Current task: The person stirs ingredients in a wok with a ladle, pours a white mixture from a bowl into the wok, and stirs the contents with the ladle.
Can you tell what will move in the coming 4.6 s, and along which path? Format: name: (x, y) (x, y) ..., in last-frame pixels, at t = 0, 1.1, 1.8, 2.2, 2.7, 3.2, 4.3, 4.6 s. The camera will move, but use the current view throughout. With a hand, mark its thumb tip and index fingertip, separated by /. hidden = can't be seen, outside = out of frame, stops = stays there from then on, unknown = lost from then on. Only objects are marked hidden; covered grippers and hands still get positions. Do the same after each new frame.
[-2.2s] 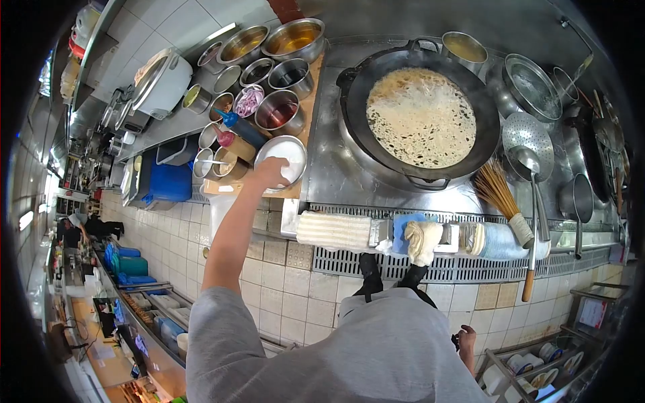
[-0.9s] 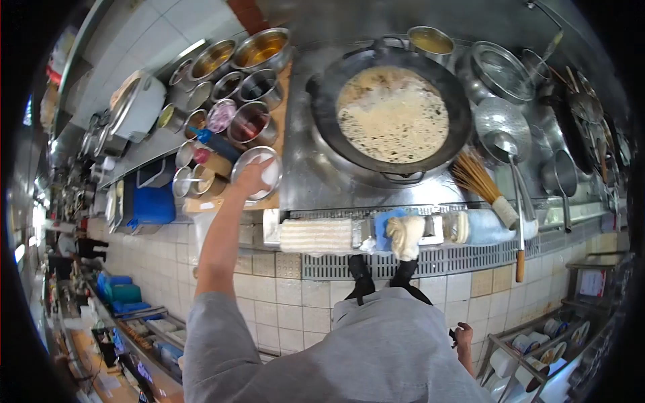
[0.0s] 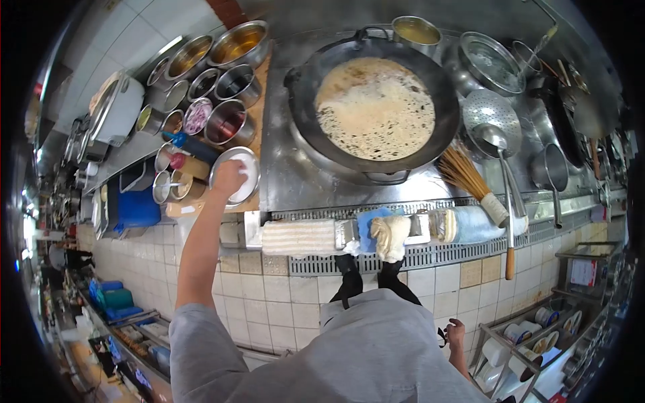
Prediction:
left hand: (246, 180)/(243, 169) (244, 179)/(239, 169) (237, 196)/(248, 160) (239, 189)/(248, 164) (244, 180)/(238, 167) (250, 182)/(230, 164) (247, 187)/(238, 181) (241, 186)/(236, 182)

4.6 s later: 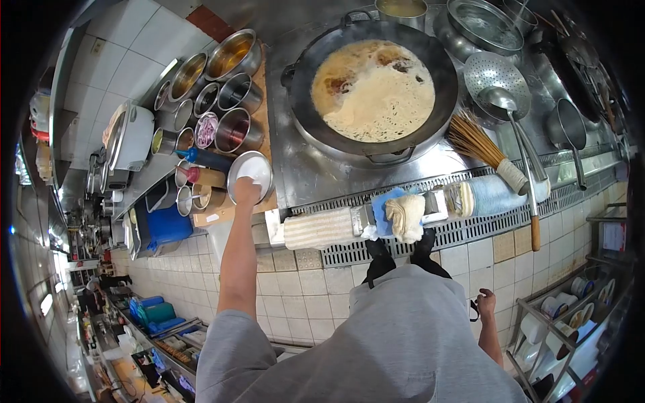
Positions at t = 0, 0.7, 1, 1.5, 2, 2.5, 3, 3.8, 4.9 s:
long steel ladle with wooden handle: (524, 154) (524, 154) (524, 154) (531, 137) (464, 118) (445, 128) (408, 140) (435, 133) (414, 147)
left hand: (257, 188)/(252, 185) (266, 177)/(261, 164) (259, 173)/(255, 168) (257, 180)/(253, 176) (302, 210)/(296, 196) (298, 224)/(293, 213) (294, 232)/(289, 221) (291, 232)/(287, 222) (297, 239)/(291, 229)
right hand: (480, 297)/(480, 289) (491, 294)/(491, 287) (550, 235)/(555, 230) (524, 225)/(526, 216) (483, 172)/(478, 156) (467, 171)/(457, 163) (437, 182)/(424, 175) (465, 211)/(458, 185) (451, 204)/(438, 190)

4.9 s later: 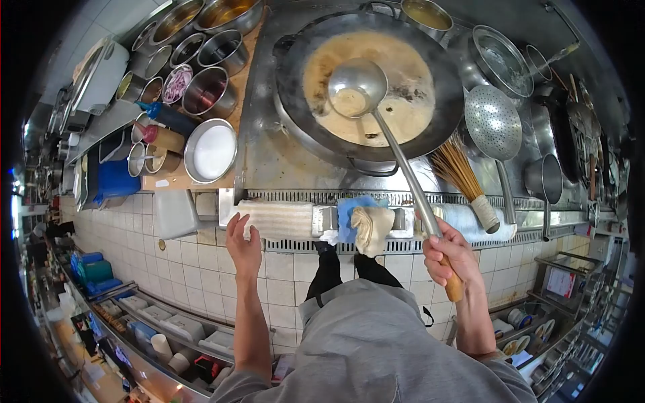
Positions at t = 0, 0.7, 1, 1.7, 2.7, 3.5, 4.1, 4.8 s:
long steel ladle with wooden handle: (403, 163) (431, 165) (468, 175) (407, 187) (432, 198) (355, 189) (458, 175) (386, 193)
left hand: (251, 228)/(247, 217) (253, 226)/(250, 213) (264, 220)/(262, 209) (257, 233)/(254, 221) (258, 227)/(256, 215) (251, 236)/(247, 225) (260, 227)/(258, 216) (258, 232)/(257, 222)
right hand: (433, 237)/(421, 217) (442, 266)/(441, 229) (469, 256)/(471, 226) (445, 276)/(430, 249) (453, 284)/(448, 255) (404, 292)/(396, 250) (464, 255)/(462, 229) (426, 292)/(413, 255)

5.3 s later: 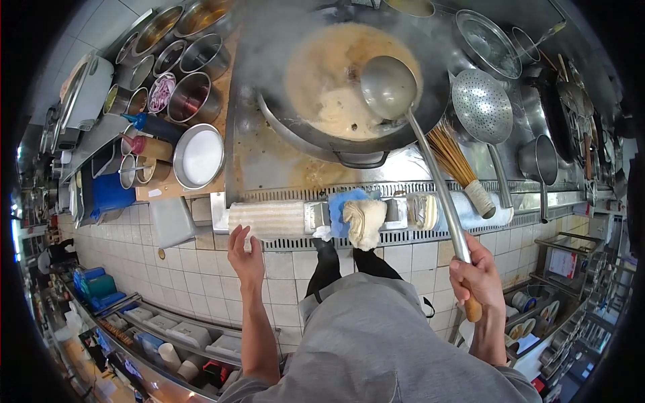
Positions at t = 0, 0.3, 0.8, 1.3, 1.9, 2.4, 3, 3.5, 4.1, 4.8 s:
long steel ladle with wooden handle: (432, 166) (426, 182) (365, 186) (434, 156) (376, 168) (402, 162) (391, 187) (372, 184) (441, 172) (361, 171)
left hand: (252, 239)/(249, 228) (254, 237)/(251, 226) (248, 246)/(244, 235) (254, 245)/(250, 234) (251, 251)/(247, 241) (251, 253)/(247, 241) (247, 252)/(243, 242) (245, 254)/(241, 244) (254, 244)/(249, 234) (246, 257)/(241, 247)
right hand: (452, 266)/(450, 229) (457, 271)/(450, 241) (422, 285)/(407, 247) (448, 238)/(441, 212) (425, 253)/(407, 224) (429, 269)/(423, 226) (432, 271)/(415, 242) (415, 285)/(406, 242) (456, 252)/(452, 221) (413, 265)/(395, 229)

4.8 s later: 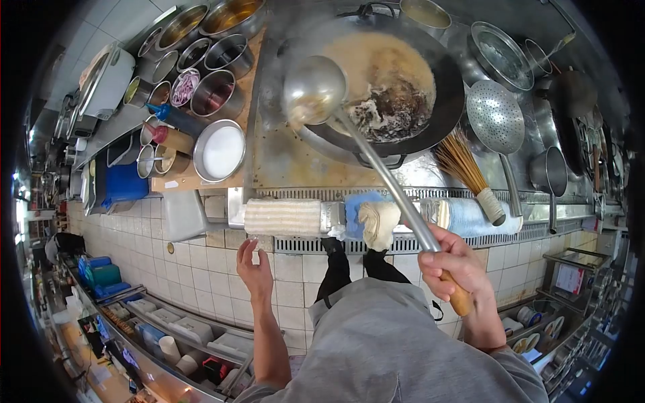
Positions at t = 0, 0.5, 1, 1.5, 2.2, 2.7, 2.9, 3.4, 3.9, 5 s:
long steel ladle with wooden handle: (381, 168) (442, 173) (422, 187) (381, 185) (408, 173) (411, 175) (442, 186) (396, 181) (391, 165) (416, 149)
left hand: (260, 252)/(256, 242) (264, 247)/(260, 237) (264, 244)/(260, 233) (261, 249)/(256, 238) (262, 249)/(259, 238) (261, 250)/(258, 240) (264, 249)/(261, 238) (258, 249)/(255, 238) (254, 250)/(250, 241) (213, 185)/(217, 184)
right hand: (426, 259)/(410, 226) (457, 263)/(455, 227) (458, 267)/(443, 239) (427, 287)/(416, 242) (438, 253)/(426, 224) (439, 280)/(433, 239) (457, 277)/(456, 241) (441, 272)/(426, 243) (424, 261)/(422, 217) (451, 210)/(432, 190)

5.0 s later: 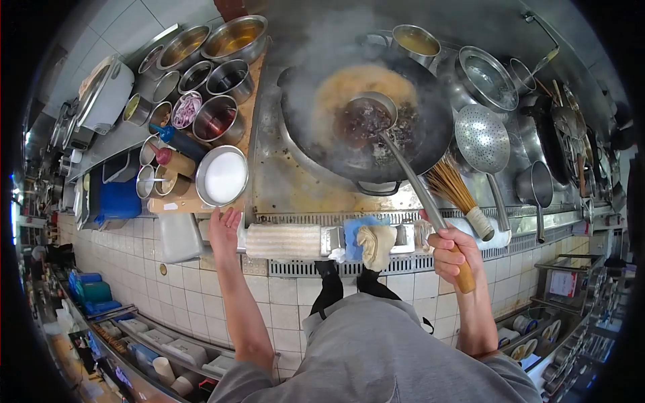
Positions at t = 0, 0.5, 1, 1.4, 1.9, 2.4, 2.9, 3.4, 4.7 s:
steel bowl of white slurry: (222, 175) (221, 176) (230, 171) (270, 129) (324, 99) (331, 90) (335, 87) (336, 84) (338, 77)
long steel ladle with wooden handle: (412, 177) (441, 134) (407, 158) (420, 167) (447, 140) (432, 159) (456, 134) (436, 163) (449, 153)
left hand: (216, 209)/(219, 208) (219, 202)/(220, 201) (220, 200)/(218, 202) (246, 157)/(248, 155) (298, 115)/(296, 116) (306, 102)/(304, 104) (308, 97)/(306, 100) (309, 94)/(306, 96) (310, 86)/(307, 90)
right hand: (445, 230)/(427, 213) (458, 201)/(452, 173) (422, 214)/(416, 195) (446, 231)/(429, 210) (450, 201)/(447, 176) (452, 208)/(436, 191) (465, 201)/(460, 172) (456, 212)/(440, 195) (466, 231)/(454, 198)

